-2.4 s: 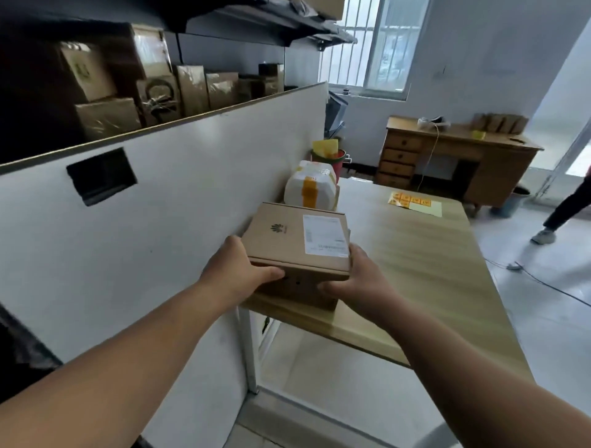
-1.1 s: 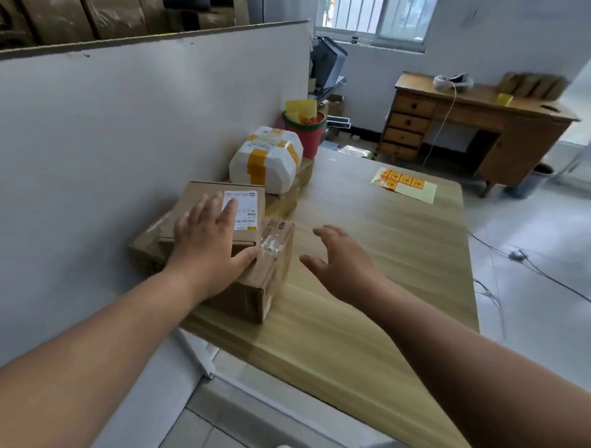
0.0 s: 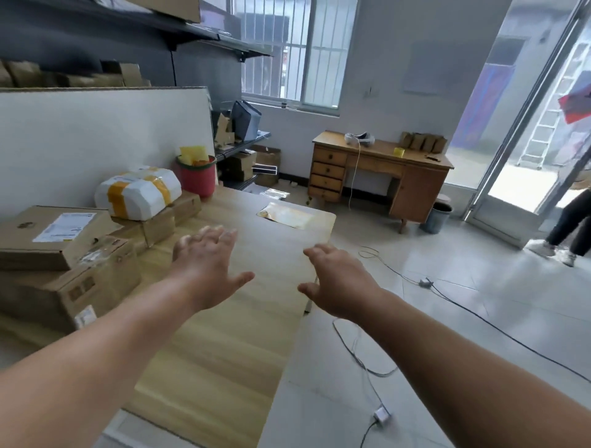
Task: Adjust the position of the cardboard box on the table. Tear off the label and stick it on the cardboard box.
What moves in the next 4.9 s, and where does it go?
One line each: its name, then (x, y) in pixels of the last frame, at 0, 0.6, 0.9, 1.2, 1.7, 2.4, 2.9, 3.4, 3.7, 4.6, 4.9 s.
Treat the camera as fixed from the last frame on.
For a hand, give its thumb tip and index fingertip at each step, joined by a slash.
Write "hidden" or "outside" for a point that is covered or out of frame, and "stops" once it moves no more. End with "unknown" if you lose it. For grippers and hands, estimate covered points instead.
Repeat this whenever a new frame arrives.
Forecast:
white foam box with orange tape: (139, 192) (139, 192) (139, 192) (139, 192) (144, 192) (211, 218) (220, 241) (224, 239) (230, 233) stops
left hand: (255, 265)/(236, 220) (233, 214)/(202, 188) (213, 192)/(178, 174) (195, 181)/(157, 175) (153, 179)/(125, 185) (208, 210)/(185, 213) (215, 232)/(186, 248) (233, 228)/(206, 229) (240, 213)/(215, 207) (273, 211)/(269, 216) (272, 213)/(269, 211)
right hand: (297, 284)/(305, 251) (275, 217)/(275, 193) (252, 190)/(253, 174) (225, 177)/(223, 169) (173, 169)/(175, 173) (236, 199)/(240, 204) (238, 208)/(239, 209) (246, 222)/(245, 218) (253, 211)/(252, 210) (277, 214)/(267, 208) (274, 209)/(267, 206)

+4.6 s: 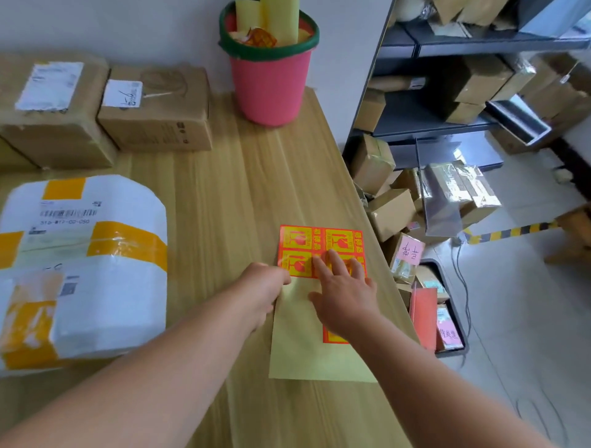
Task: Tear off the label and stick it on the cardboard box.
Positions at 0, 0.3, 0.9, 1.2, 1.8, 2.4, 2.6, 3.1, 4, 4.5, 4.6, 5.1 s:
yellow sheet of fragile stickers: (319, 305) (319, 301) (314, 297) (315, 299) (307, 288) (290, 269) (282, 284) (247, 293) stops
red and yellow fragile sticker: (298, 264) (298, 256) hidden hidden hidden (311, 203) (319, 167) (136, 220) outside (11, 309) (17, 311) (19, 306)
left hand: (292, 279)/(285, 276) (283, 283)/(288, 271) (283, 254)/(294, 247) (277, 254)/(290, 247) (275, 245)/(290, 238) (235, 255)/(244, 250) (241, 251)/(226, 241) (127, 212)/(116, 235) outside outside outside outside
right hand: (308, 287)/(315, 249) (304, 275)/(307, 249) (288, 244)/(285, 239) (289, 239)/(283, 237) (294, 235)/(285, 236) (340, 187)/(330, 191) (330, 179)/(322, 180) (166, 231)/(153, 234) (25, 275)/(22, 306) (40, 318)/(32, 311) (47, 318)/(39, 311) (43, 305)/(21, 307)

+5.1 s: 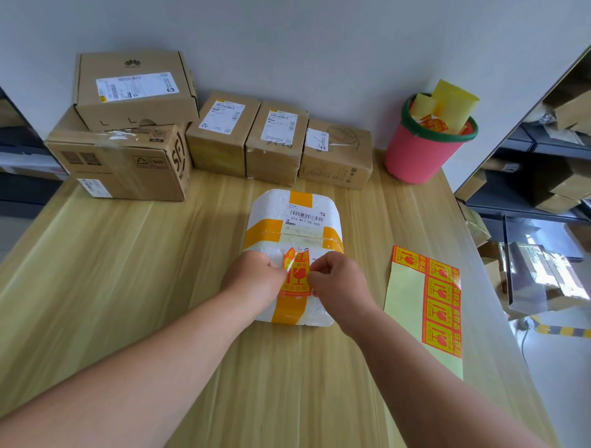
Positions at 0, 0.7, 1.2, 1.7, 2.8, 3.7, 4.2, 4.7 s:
white foam box with orange tape: (293, 256) (293, 256) (293, 256) (293, 256) (294, 257) (329, 245) (422, 219) (432, 213)
red and yellow fragile sticker: (296, 272) (297, 273) (296, 277) (298, 273) (457, 217) stops
left hand: (284, 270)/(281, 282) (291, 266)/(275, 266) (288, 270)/(300, 242) (285, 298)/(286, 276) (293, 285)/(273, 243) (334, 282)/(301, 223) (447, 237)/(409, 189) (455, 233)/(425, 192)
right hand: (314, 276)/(308, 274) (314, 268)/(317, 268) (307, 281)/(300, 251) (301, 315)/(297, 284) (298, 286)/(315, 253) (350, 278)/(373, 244) (458, 233)/(472, 210) (468, 228)/(478, 207)

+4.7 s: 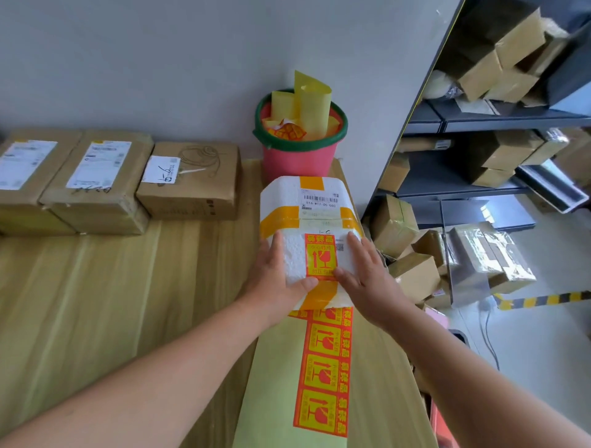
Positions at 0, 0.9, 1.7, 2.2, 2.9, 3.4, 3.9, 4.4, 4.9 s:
yellow sheet of fragile stickers: (297, 379) (297, 379) (297, 379) (297, 379) (297, 379) (297, 379) (297, 379) outside outside
small cardboard box with headphone drawing: (189, 178) (189, 178) (200, 176) (180, 190) (133, 364) (128, 377) (94, 372) stops
left hand: (316, 274)/(279, 224) (217, 235)/(169, 200) (151, 224)/(132, 195) (80, 205)/(64, 214) outside outside outside/(242, 441) outside/(276, 412) outside
right hand: (333, 264)/(350, 229) (274, 215)/(261, 218) (212, 188)/(230, 193) (197, 222)/(206, 224) (95, 441)/(166, 357) outside/(116, 394) outside/(305, 403) outside outside

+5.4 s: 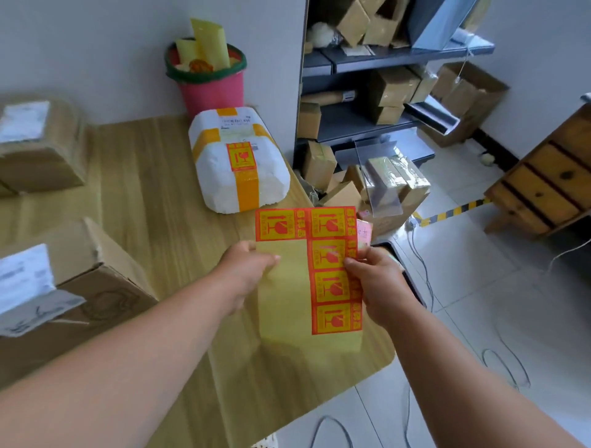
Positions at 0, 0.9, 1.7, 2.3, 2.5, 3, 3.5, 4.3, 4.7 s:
yellow sheet of fragile stickers: (308, 277) (239, 306) (230, 312) (248, 289) (252, 286) (227, 323) stops
red and yellow fragile sticker: (281, 224) hidden hidden (242, 210) (269, 191) (209, 208) (94, 225) (18, 237) (70, 231)
left hand: (279, 255)/(267, 244) (197, 240)/(207, 235) (204, 240)/(213, 233) (195, 255)/(204, 243) (183, 259)/(194, 248) (171, 224)/(182, 242) (10, 250)/(11, 257) outside outside/(6, 259)
right hand: (345, 260)/(342, 258) (203, 227)/(200, 223) (215, 229)/(212, 233) (260, 199)/(253, 206) (288, 182)/(280, 187) (224, 224)/(216, 226) (121, 245)/(91, 242) (84, 267)/(38, 279) (65, 220)/(75, 239)

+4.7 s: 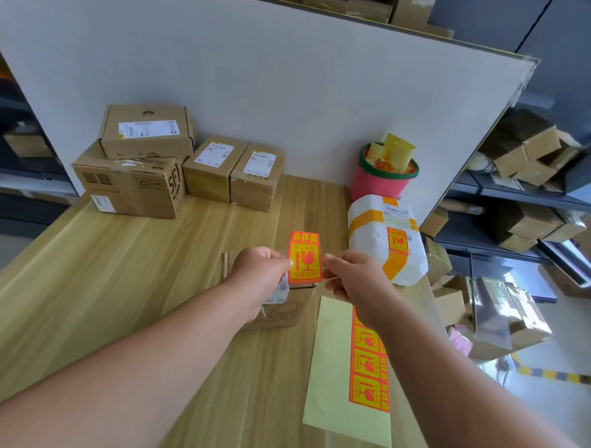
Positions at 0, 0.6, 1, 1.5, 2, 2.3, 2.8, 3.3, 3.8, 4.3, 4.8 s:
red and yellow fragile sticker: (305, 258) (310, 262) (301, 265) (301, 265) (300, 266) (300, 266) (299, 268) (300, 272) (301, 268) (297, 265) (313, 235)
small cardboard box with headphone drawing: (277, 297) (281, 288) (275, 288) (274, 288) (274, 287) (273, 288) (273, 288) (265, 285) (265, 285) (265, 285) (284, 255)
left hand: (289, 259)/(288, 265) (277, 265)/(275, 246) (281, 277)/(273, 254) (281, 278)/(275, 254) (281, 278)/(275, 255) (282, 277)/(275, 254) (282, 278)/(274, 253) (302, 262)/(299, 234) (304, 277)/(293, 243) (283, 286)/(278, 250) (284, 257)/(250, 215)
right hand: (325, 256)/(322, 269) (322, 261)/(319, 265) (313, 262)/(312, 268) (313, 266)/(311, 272) (311, 265)/(310, 271) (312, 265)/(311, 270) (307, 263)/(317, 262) (301, 265)/(293, 245) (307, 279)/(303, 254) (300, 309)/(293, 280) (313, 245)/(322, 225)

